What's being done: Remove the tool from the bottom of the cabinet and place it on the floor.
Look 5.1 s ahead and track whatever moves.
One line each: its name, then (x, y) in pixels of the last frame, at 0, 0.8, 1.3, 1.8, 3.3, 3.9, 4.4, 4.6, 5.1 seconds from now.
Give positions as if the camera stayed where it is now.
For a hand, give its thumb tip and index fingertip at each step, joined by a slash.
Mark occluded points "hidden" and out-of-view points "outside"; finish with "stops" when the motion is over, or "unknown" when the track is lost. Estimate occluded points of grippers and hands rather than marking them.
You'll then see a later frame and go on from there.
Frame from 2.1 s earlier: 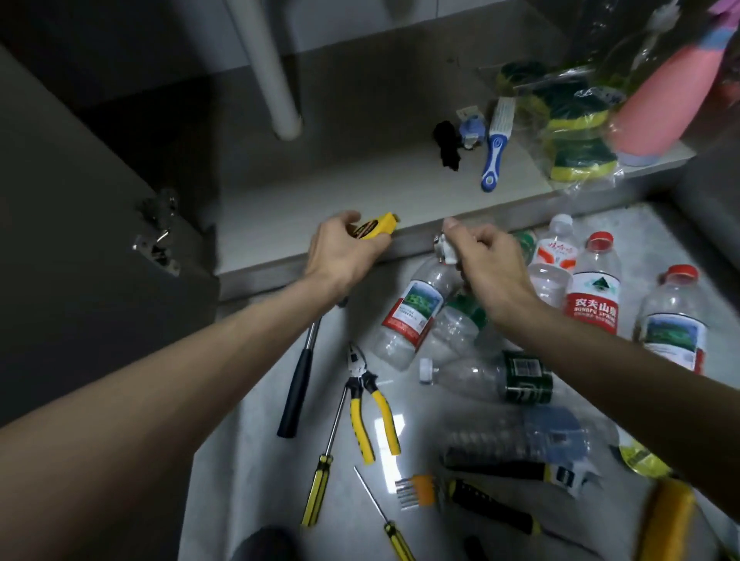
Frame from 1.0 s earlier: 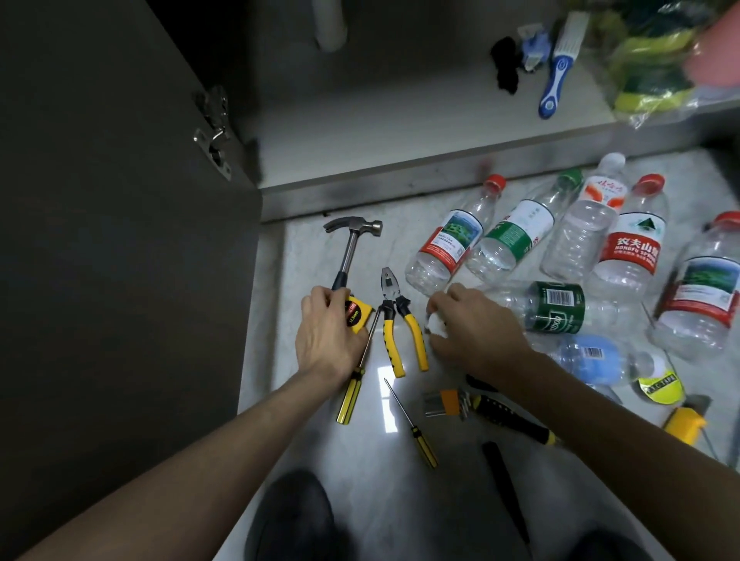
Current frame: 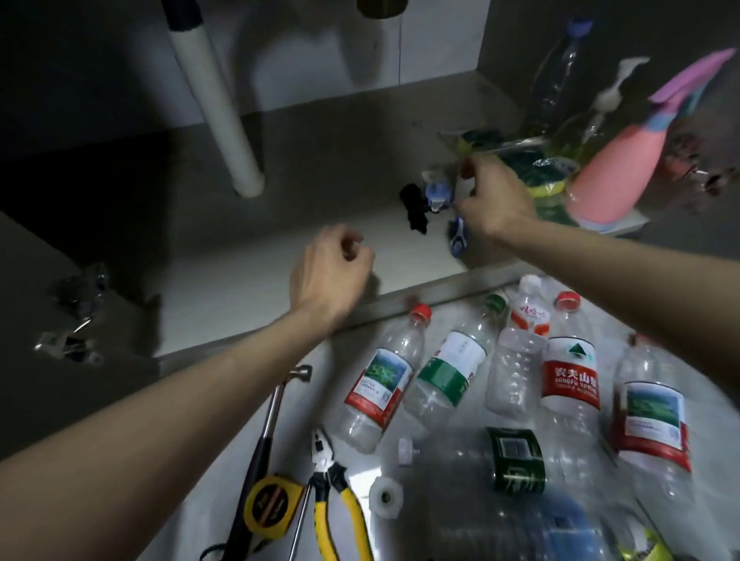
small black part: (414, 207) (417, 196) (477, 287) outside outside stops
small blue fitting: (438, 194) (495, 186) (616, 307) outside hidden hidden hidden outside outside
blue and white brush: (461, 214) (461, 214) (461, 214) (461, 214) (474, 198) (443, 218) (602, 326) (642, 428) outside
bagged yellow-green sponge: (539, 171) (539, 171) (539, 171) (539, 171) (532, 177) (529, 146) (681, 386) (661, 466) (662, 472)
left hand: (364, 247)/(363, 240) (417, 203)/(408, 196) (472, 287)/(479, 294) outside (473, 255)/(462, 251) (453, 239)/(433, 242) (583, 365)/(556, 364) (618, 459)/(581, 448) outside
right hand: (458, 195)/(460, 174) (480, 186)/(488, 176) (588, 284)/(601, 310) outside (554, 218)/(563, 181) (558, 161)/(557, 143) (736, 399)/(728, 396) (699, 489)/(701, 482) outside

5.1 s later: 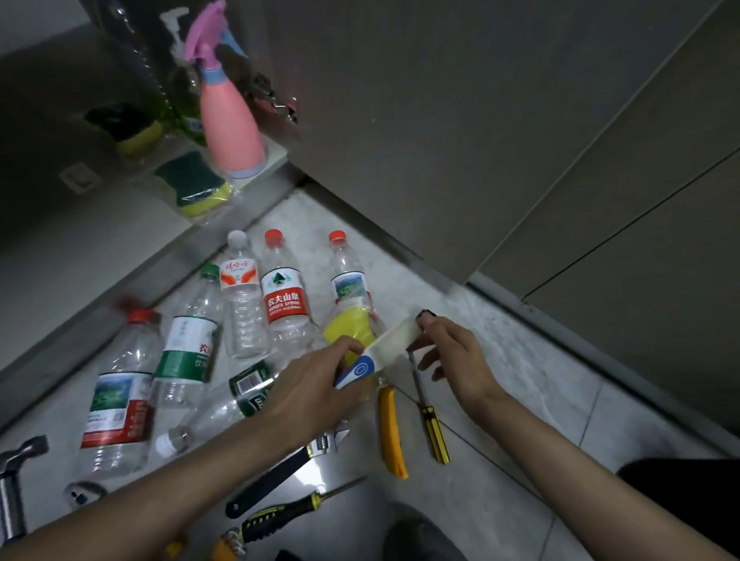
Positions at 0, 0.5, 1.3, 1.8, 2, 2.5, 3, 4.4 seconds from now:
blue and white brush: (377, 354) (510, 449) (492, 463) stops
bagged yellow-green sponge: (194, 183) (194, 183) (194, 183) (194, 183) (190, 184) (235, 197) (304, 231) (538, 413)
bagged yellow-green sponge: (125, 127) (125, 127) (125, 127) (125, 127) (125, 127) (127, 125) (155, 152) (452, 354)
left hand: (371, 380)/(365, 357) (411, 367)/(417, 367) (317, 311)/(324, 313) (130, 218)/(131, 211) (111, 200)/(110, 189) (153, 153)/(124, 115) (166, 184)/(157, 180) (400, 319)/(401, 322)
right hand: (426, 317)/(411, 331) (490, 364)/(488, 347) (403, 319)/(391, 314) (211, 199)/(206, 172) (183, 215)/(191, 171) (251, 229)/(241, 202) (320, 268)/(316, 241) (459, 363)/(451, 351)

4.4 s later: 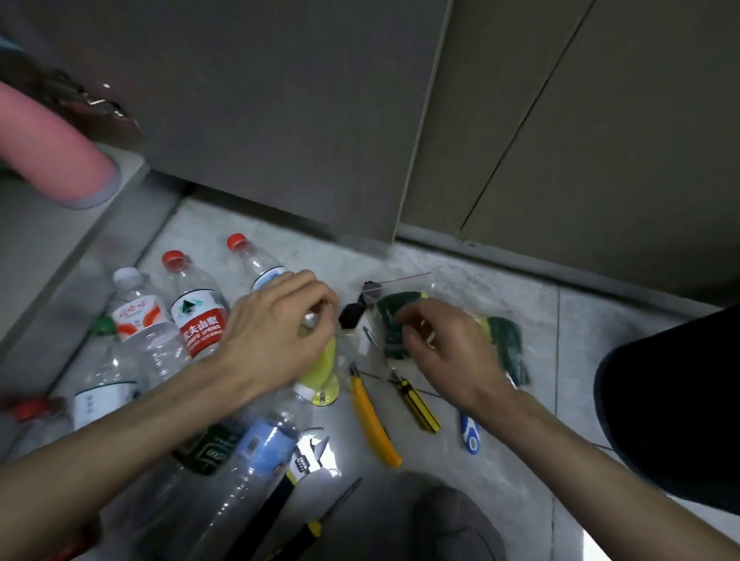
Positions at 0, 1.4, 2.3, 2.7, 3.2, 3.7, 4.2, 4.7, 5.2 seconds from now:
pink spray bottle: (49, 148) (109, 205) (96, 363) outside outside outside outside stops
left hand: (326, 305)/(330, 308) outside outside outside outside outside outside outside outside
right hand: (409, 328)/(397, 318) (6, 128)/(55, 140) outside/(3, 334) outside outside outside outside outside outside

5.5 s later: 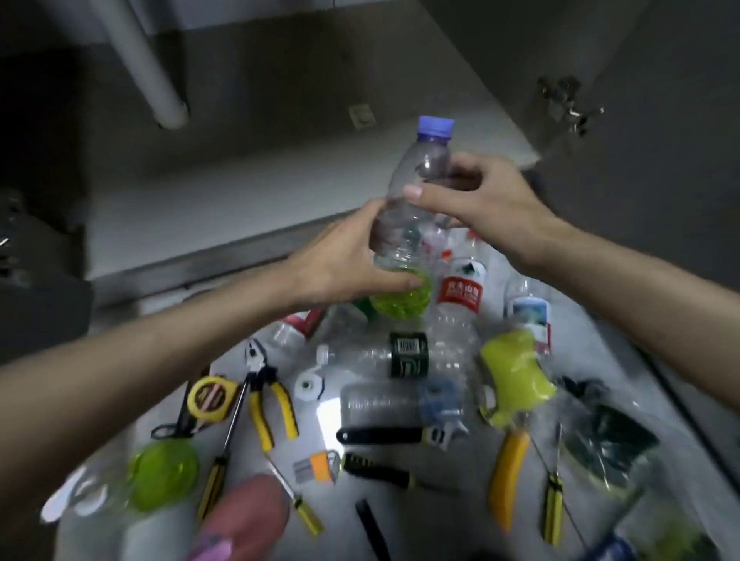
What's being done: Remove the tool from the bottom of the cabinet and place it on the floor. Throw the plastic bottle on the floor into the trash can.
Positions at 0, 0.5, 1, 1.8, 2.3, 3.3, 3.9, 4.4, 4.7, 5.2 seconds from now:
blue-capped bottle of green liquid: (413, 226) (358, 419) outside outside stops
red-capped bottle with landscape label: (298, 324) (298, 324) (298, 324) (298, 324) (298, 324) (294, 307) (234, 169) (237, 148) (240, 151) (240, 145)
green-capped bottle with green and white label: (370, 292) (370, 292) (370, 292) (370, 292) (370, 292) (365, 278) (375, 228) (361, 191) (321, 135) (310, 144)
left hand: (424, 282)/(401, 205) (379, 533)/(350, 399) outside outside/(259, 557) (304, 328)/(287, 321) (286, 336)/(281, 306) (251, 198)/(238, 189) (250, 170)/(221, 162) (246, 194)/(225, 165) (248, 187)/(225, 160)
right hand: (408, 194)/(413, 182) (361, 453)/(379, 379) outside outside (423, 332)/(438, 344) (332, 290)/(377, 289) (348, 244)/(370, 250) (344, 208)/(372, 202) (306, 149)/(335, 149) (293, 159)/(329, 152)

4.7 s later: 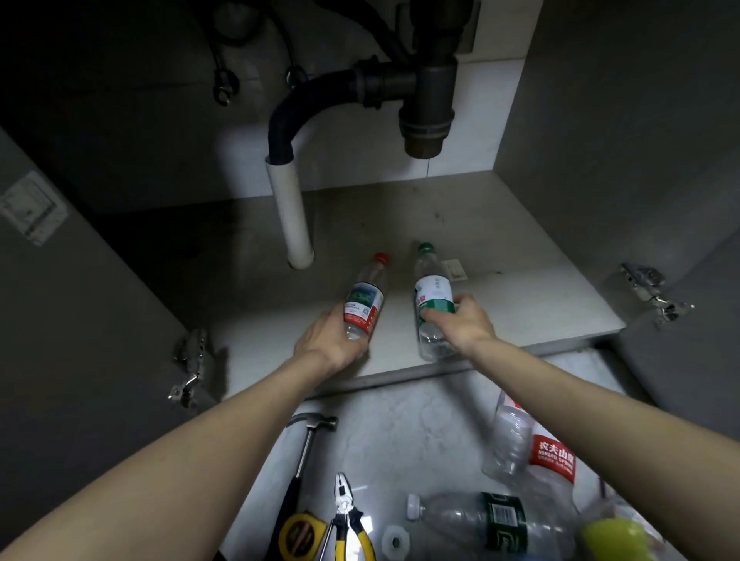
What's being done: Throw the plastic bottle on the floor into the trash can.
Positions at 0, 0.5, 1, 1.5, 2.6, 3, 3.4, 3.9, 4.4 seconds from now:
red-capped bottle with landscape label: (365, 303) (365, 298) (362, 298) (388, 314) (499, 377) (555, 425) outside hidden hidden
green-capped bottle with green and white label: (434, 298) (419, 299) (427, 304) (431, 323) (560, 417) (692, 477) hidden hidden hidden
left hand: (367, 341)/(350, 311) (369, 335)/(350, 307) (368, 333)/(345, 305) (395, 366)/(380, 338) (531, 430)/(502, 380) (622, 508)/(585, 442) unknown
right hand: (421, 309)/(443, 308) (405, 312)/(432, 304) (442, 328)/(461, 317) (431, 341)/(440, 345) (526, 478)/(522, 424) outside/(628, 481) unknown

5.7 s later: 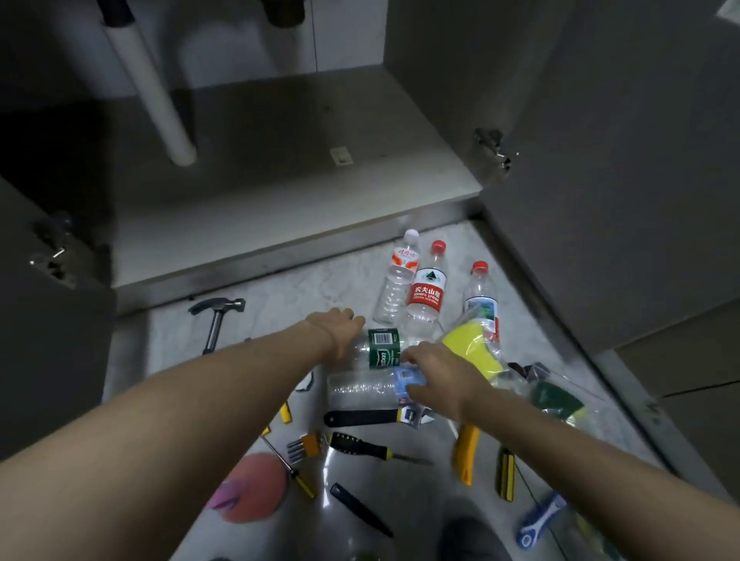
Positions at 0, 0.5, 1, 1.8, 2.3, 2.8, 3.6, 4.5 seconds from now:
white-capped bottle with dark green label: (377, 347) (375, 340) (430, 326) outside outside hidden hidden hidden
clear bottle with blue label: (382, 386) (371, 388) (534, 375) hidden hidden outside hidden hidden
white-capped bottle with orange label: (399, 275) (399, 275) (399, 275) (399, 275) (399, 275) (399, 275) (399, 275) (381, 270)
left hand: (343, 351)/(357, 324) (345, 358)/(345, 323) (418, 339)/(390, 287) unknown
right hand: (408, 386)/(404, 362) (412, 396)/(396, 360) (527, 432)/(551, 383) unknown

